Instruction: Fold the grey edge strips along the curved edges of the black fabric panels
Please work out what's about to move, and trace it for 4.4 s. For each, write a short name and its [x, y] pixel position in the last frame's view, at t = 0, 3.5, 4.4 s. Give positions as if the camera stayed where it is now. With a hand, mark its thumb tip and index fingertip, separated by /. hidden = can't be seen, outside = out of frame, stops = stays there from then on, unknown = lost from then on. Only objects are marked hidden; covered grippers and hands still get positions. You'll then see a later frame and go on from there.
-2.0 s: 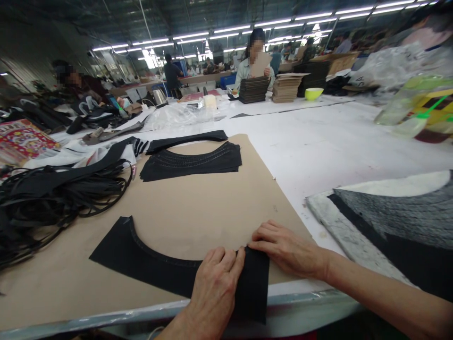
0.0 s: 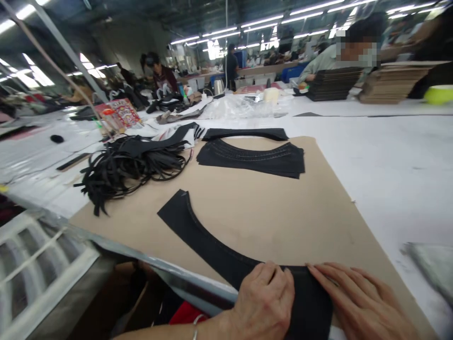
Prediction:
black curved fabric panel: [230, 266] [238, 165] [236, 159]
left hand: [287, 293]/[293, 271] [208, 153]/[205, 141] [238, 170]/[242, 163]
right hand: [337, 299]/[305, 270] [265, 156]/[258, 149] [307, 197]/[303, 192]

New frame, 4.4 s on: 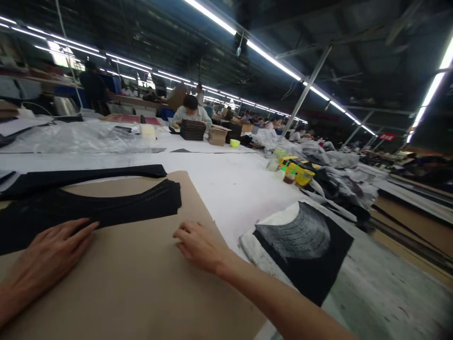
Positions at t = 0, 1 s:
black fabric panel with grey edge: [310, 269] [331, 273]
left hand: [86, 240]/[95, 224] [289, 266]/[295, 260]
right hand: [176, 243]/[174, 237] [321, 266]/[318, 270]

